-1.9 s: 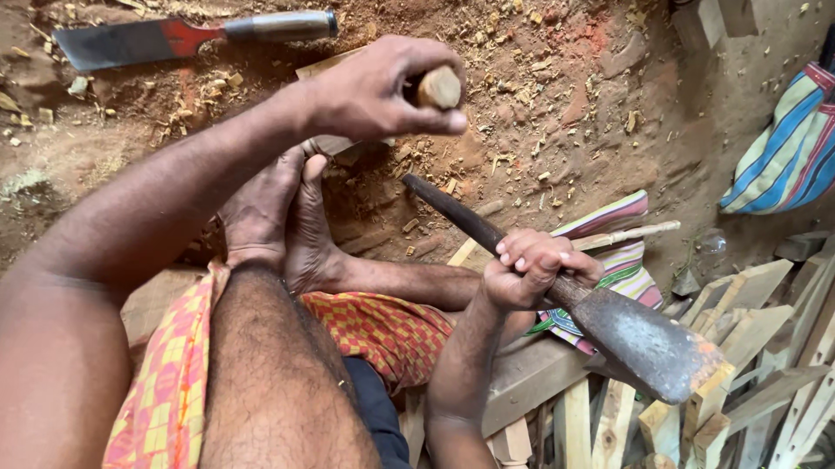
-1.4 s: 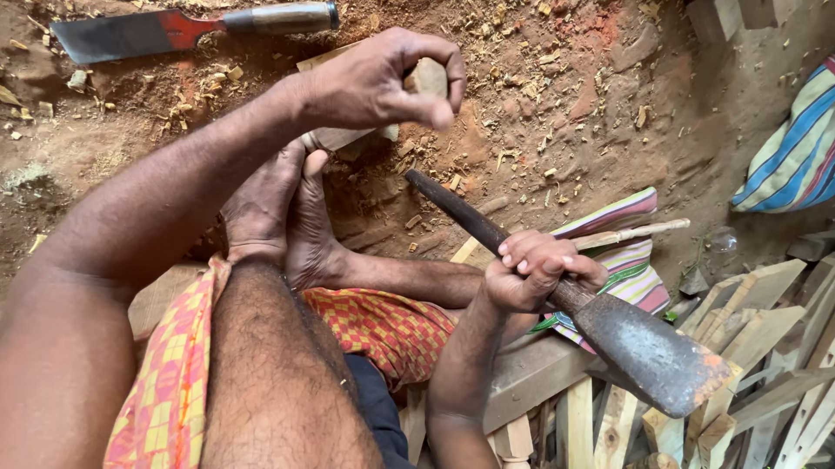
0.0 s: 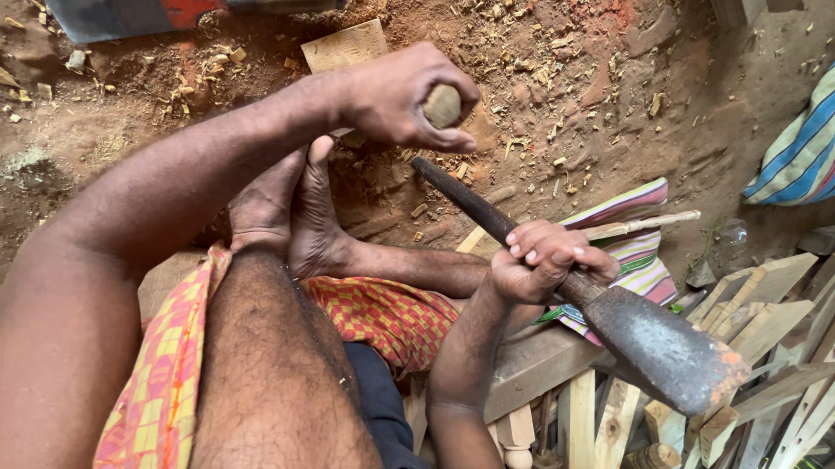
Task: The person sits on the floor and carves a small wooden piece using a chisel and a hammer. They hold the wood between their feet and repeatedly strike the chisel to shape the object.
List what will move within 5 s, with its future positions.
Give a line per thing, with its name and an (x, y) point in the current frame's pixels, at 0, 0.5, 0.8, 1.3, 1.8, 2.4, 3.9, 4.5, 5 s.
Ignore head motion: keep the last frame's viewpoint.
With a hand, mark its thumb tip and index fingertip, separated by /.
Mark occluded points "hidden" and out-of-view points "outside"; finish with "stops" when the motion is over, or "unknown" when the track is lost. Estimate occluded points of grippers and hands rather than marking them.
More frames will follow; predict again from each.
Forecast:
narrow chisel with wooden handle: (440, 106) (444, 74) (449, 84) (449, 92) (409, 121) (485, 39) (334, 78) (324, 67) (337, 73)
iron adze hammer with dark handle: (587, 296) (586, 283) (657, 288) (615, 213) (551, 188) (606, 256) (537, 285) (523, 273) (522, 268)
left hand: (468, 145)/(428, 123) (467, 125)/(433, 111) (470, 125)/(441, 110) (472, 130)/(451, 114) (447, 147)/(435, 134) (480, 61)/(462, 77) (335, 112)/(330, 81) (345, 109)/(342, 75) (330, 105)/(340, 70)
right hand: (567, 255)/(583, 253) (546, 239)/(556, 232) (632, 234)/(654, 224) (528, 209)/(549, 212) (487, 197)/(502, 188) (568, 203)/(579, 209) (512, 236)/(524, 241) (504, 230)/(516, 232) (502, 222)/(514, 225)

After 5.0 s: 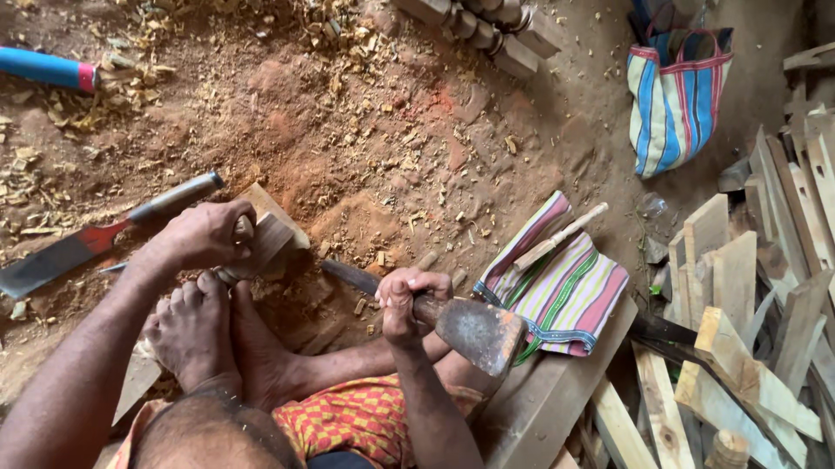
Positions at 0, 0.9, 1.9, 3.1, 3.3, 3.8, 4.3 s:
narrow chisel with wooden handle: (243, 229) (265, 214) (273, 208) (311, 210) (299, 201) (296, 218) (306, 227)
iron adze hammer with dark handle: (436, 313) (468, 294) (472, 304) (467, 305) (461, 304) (419, 225) (462, 216)
left hand: (245, 255)/(245, 226) (312, 221)/(284, 226) (315, 216)/(286, 217) (340, 229)/(313, 222) (332, 224)/(306, 219) (326, 237)/(312, 229) (328, 249)/(321, 241)
right hand: (400, 284)/(414, 281) (426, 266)/(443, 264) (431, 275)/(449, 273) (426, 275)/(444, 273) (416, 273)/(435, 271) (351, 257)/(368, 227) (373, 243)/(366, 237)

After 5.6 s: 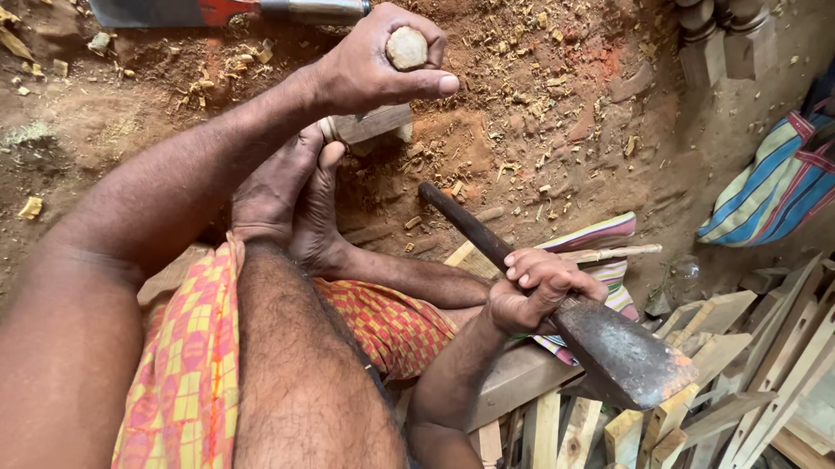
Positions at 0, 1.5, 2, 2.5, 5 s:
narrow chisel with wooden handle: (406, 50) (413, 151) (405, 147) (379, 114) hidden
iron adze hammer with dark handle: (561, 313) (655, 295) (534, 272) (554, 281) (428, 259)
left hand: (454, 91)/(415, 82) (420, 171)/(439, 159) (419, 179)/(410, 167) (380, 139)/(384, 109) (319, 98)/(308, 85)
right hand: (566, 283)/(571, 276) (525, 201)/(547, 185) (492, 228)/(511, 218) (533, 242)/(545, 244) (465, 235)/(458, 221)

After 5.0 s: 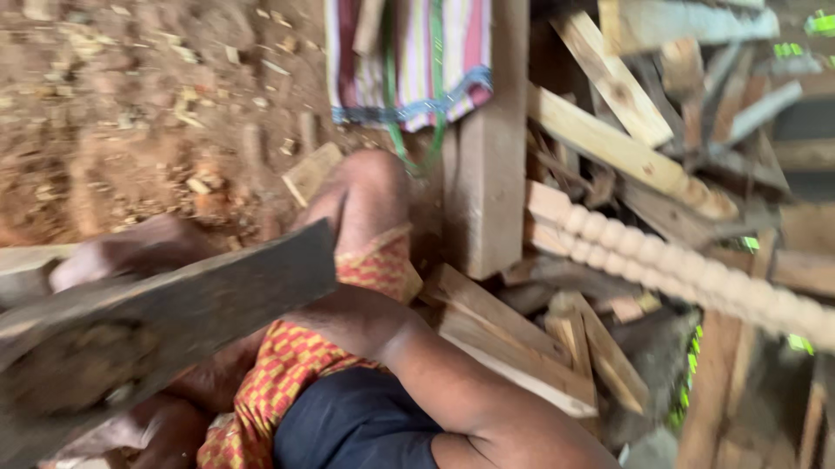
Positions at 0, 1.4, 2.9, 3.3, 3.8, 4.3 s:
narrow chisel with wooden handle: hidden outside (1, 363) (6, 366) (11, 370) (23, 372)
iron adze hammer with dark handle: (137, 339) (209, 196) (248, 245) (248, 236) (244, 237) (241, 230)
left hand: (43, 303)/(29, 307) outside outside/(24, 369) (17, 373)/(34, 370) (43, 354)/(47, 363) (96, 336)/(88, 353)
right hand: (113, 289)/(102, 282) (154, 214)/(176, 171) (166, 268)/(183, 239) (160, 261)/(175, 232) (156, 262)/(170, 234) (157, 255)/(174, 228)

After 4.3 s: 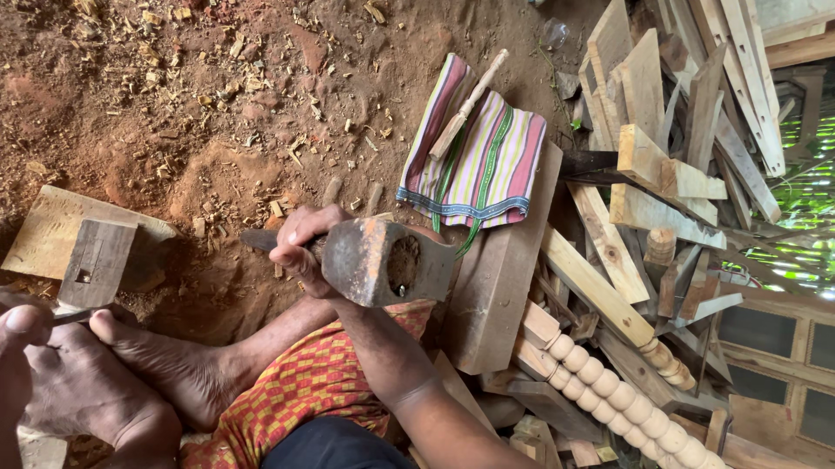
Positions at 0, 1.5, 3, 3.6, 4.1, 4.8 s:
narrow chisel with wooden handle: (50, 322) outside hidden outside outside (34, 279)
iron adze hammer with dark handle: (347, 258) (421, 181) (248, 233) (363, 233) (395, 219) (401, 214)
left hand: (130, 311)/(111, 325) (38, 246)/(24, 266) (142, 269)/(100, 236) (71, 266)/(70, 275) (53, 248)/(37, 274) (95, 250)/(83, 264)
right hand: (279, 255)/(299, 239) (338, 198)/(347, 188) (190, 259)/(206, 232) (253, 244)/(279, 231) (299, 238)/(330, 218) (318, 231)/(342, 213)

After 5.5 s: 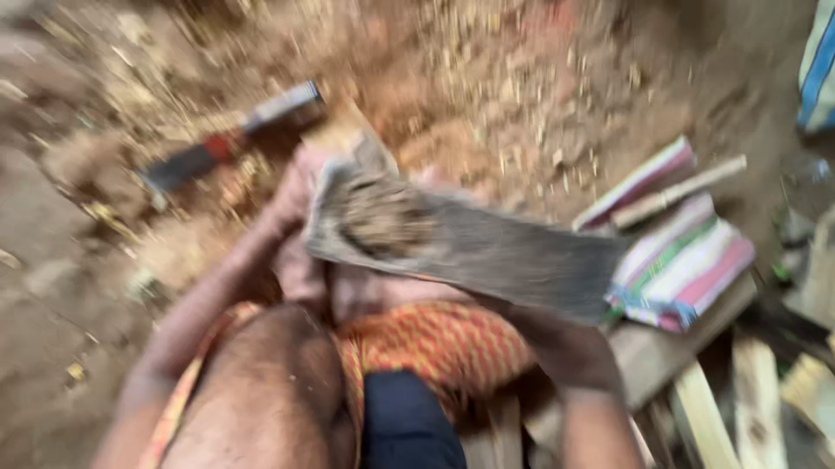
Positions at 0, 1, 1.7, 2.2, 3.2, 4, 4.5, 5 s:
narrow chisel with wooden handle: hidden hidden hidden hidden hidden (359, 150) (392, 157) (391, 199)
iron adze hammer with dark handle: (437, 241) (294, 215) (331, 147) (331, 147) (309, 125) (471, 190) (600, 265) (628, 223)
left hand: (362, 209)/(351, 155) (326, 205)/(316, 199) (370, 229)/(368, 215) (395, 231)/(399, 213) (385, 242)/(396, 213) (401, 213)/(434, 143) (429, 167)/(408, 160) (446, 220)/(429, 214)
right hand: (441, 253)/(435, 223) (354, 228)/(347, 205) (500, 245)/(508, 221) (568, 281)/(579, 262) (421, 234)/(421, 220) (463, 209)/(473, 193) (542, 235)/(555, 233) (574, 204)/(582, 199)

